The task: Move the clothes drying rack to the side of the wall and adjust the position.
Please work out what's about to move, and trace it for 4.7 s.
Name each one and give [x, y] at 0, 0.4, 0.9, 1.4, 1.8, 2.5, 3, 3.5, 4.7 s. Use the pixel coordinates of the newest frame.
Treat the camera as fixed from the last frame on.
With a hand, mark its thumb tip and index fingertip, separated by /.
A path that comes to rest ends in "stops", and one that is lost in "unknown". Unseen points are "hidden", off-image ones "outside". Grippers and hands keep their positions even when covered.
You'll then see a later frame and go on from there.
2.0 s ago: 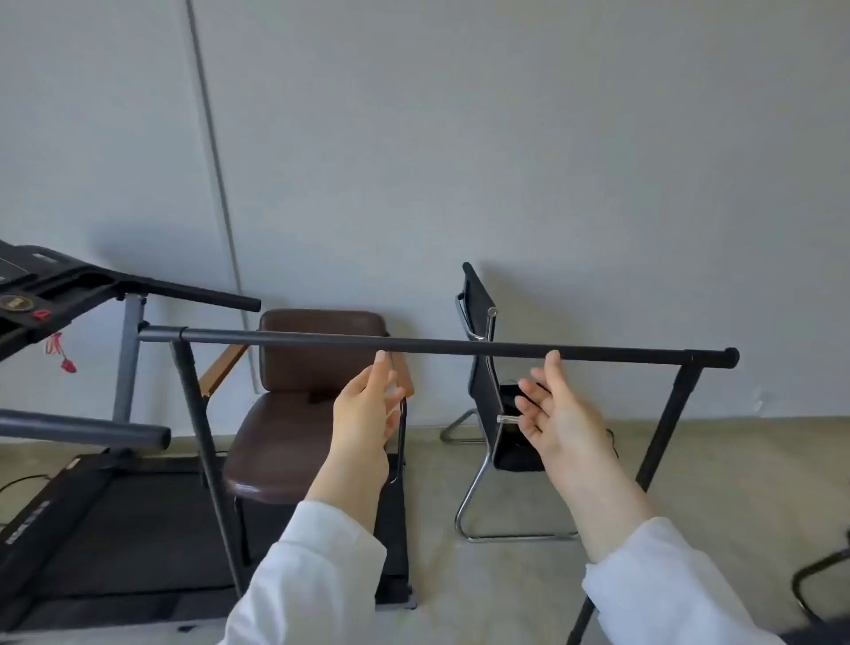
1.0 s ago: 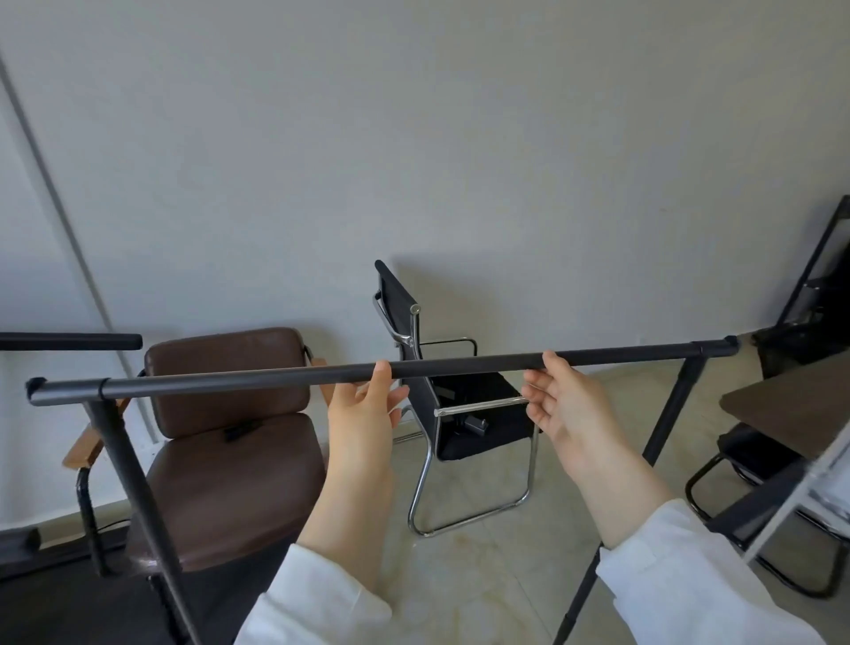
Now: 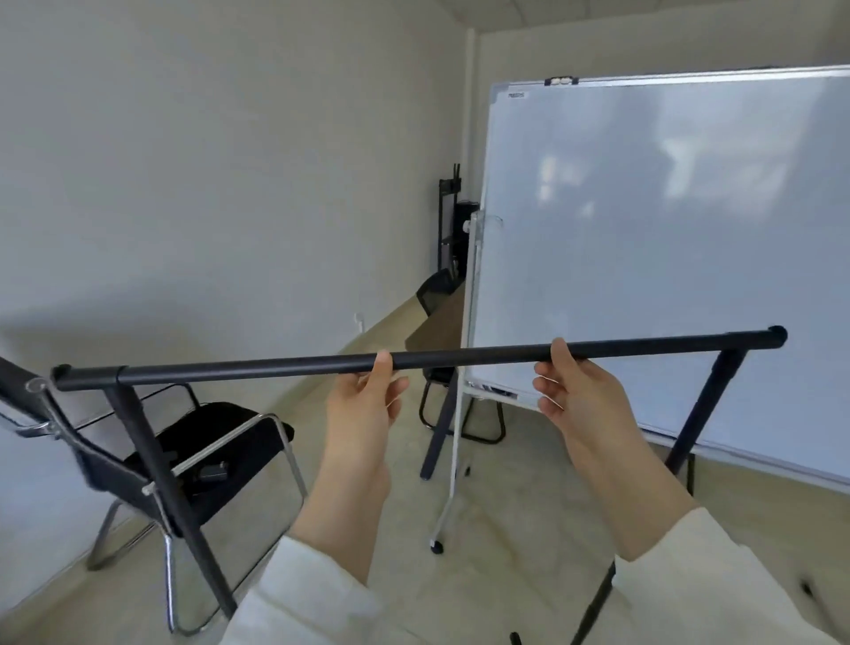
black clothes drying rack: [425, 359] [719, 375] outside outside hidden hidden hidden hidden hidden
left hand: [382, 351]/[387, 361] [650, 355]/[651, 362] outside outside outside unknown
right hand: [555, 338]/[540, 355] outside outside unknown

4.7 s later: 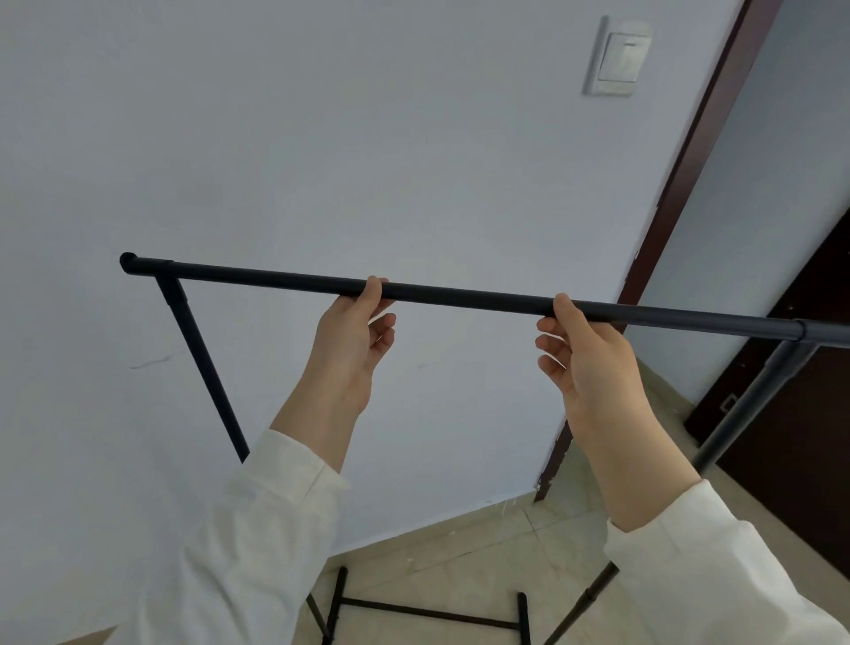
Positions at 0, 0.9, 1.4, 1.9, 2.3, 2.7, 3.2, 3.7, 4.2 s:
black clothes drying rack: [458, 298] [443, 316] [459, 315] [420, 293] [404, 273] [414, 266] [433, 261] [475, 268] [628, 393]
left hand: [376, 276]/[390, 277] [468, 324]/[468, 336] [739, 345]/[731, 327] [671, 299]/[659, 294] [623, 241]/[614, 241] [611, 219]/[604, 220] [624, 220]/[617, 221] [659, 225]/[649, 217] [836, 599]/[833, 606]
right hand: [558, 292]/[547, 304] [644, 446]/[623, 443] [722, 479]/[734, 456] [678, 425]/[694, 416] [631, 352]/[633, 342] [613, 315]/[620, 307] [621, 311]/[627, 304] [660, 324]/[662, 316] outside

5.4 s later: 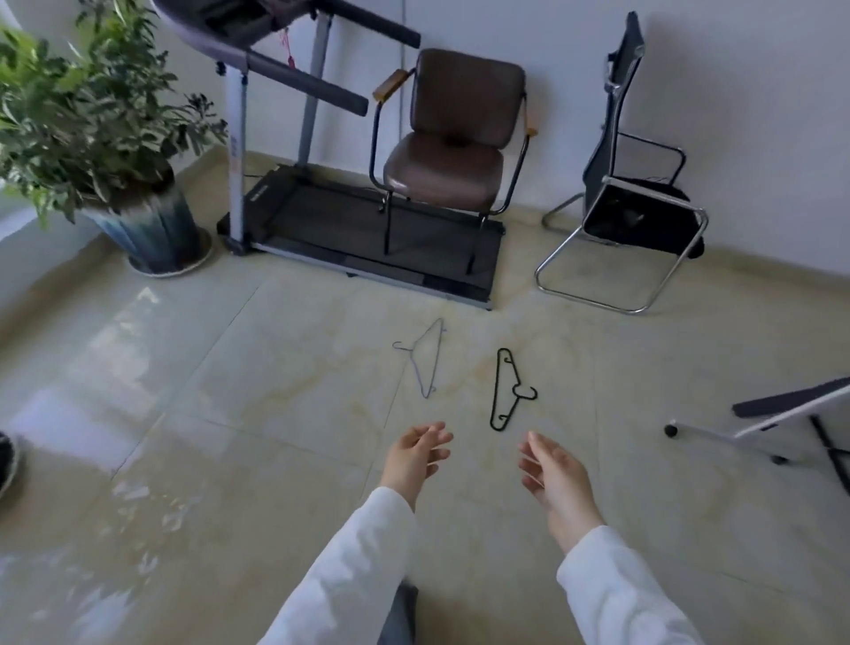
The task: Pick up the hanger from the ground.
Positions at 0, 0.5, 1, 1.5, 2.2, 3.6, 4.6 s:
blue wire hanger: [426, 356] [426, 356] [426, 356] [426, 356] [422, 358] [465, 296] [390, 221]
black plastic hanger: [506, 390] [506, 390] [506, 390] [506, 390] [507, 392] [476, 295] [399, 214]
left hand: [437, 429]/[446, 427] [469, 315]/[476, 312] [466, 285]/[472, 285] [433, 345]/[435, 347] [413, 363]/[408, 366] [471, 294]/[470, 293] [388, 200]/[390, 203]
right hand: [526, 436]/[523, 440] [535, 316]/[531, 318] [543, 287]/[540, 290] [518, 370]/[518, 378] [513, 400]/[515, 406] [477, 296]/[479, 299] [409, 212]/[408, 214]

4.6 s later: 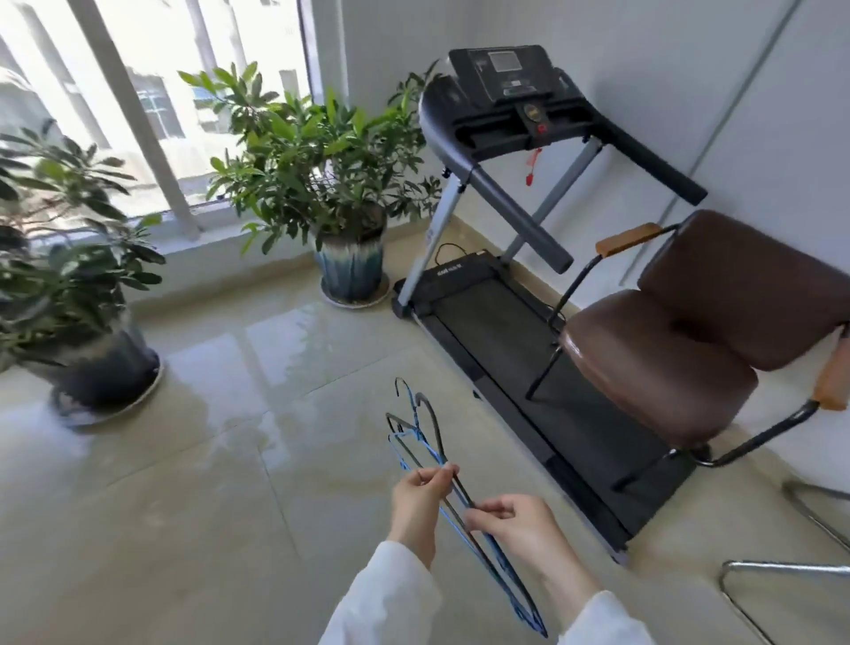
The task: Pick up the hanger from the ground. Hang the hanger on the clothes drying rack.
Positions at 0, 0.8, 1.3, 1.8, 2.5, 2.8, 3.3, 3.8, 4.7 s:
blue wire hanger: [445, 492] outside hidden hidden hidden hidden hidden hidden hidden
black plastic hanger: [458, 499] outside hidden hidden hidden hidden hidden hidden hidden
left hand: [454, 468]/[454, 474] outside unknown
right hand: [465, 520]/[467, 515] outside unknown

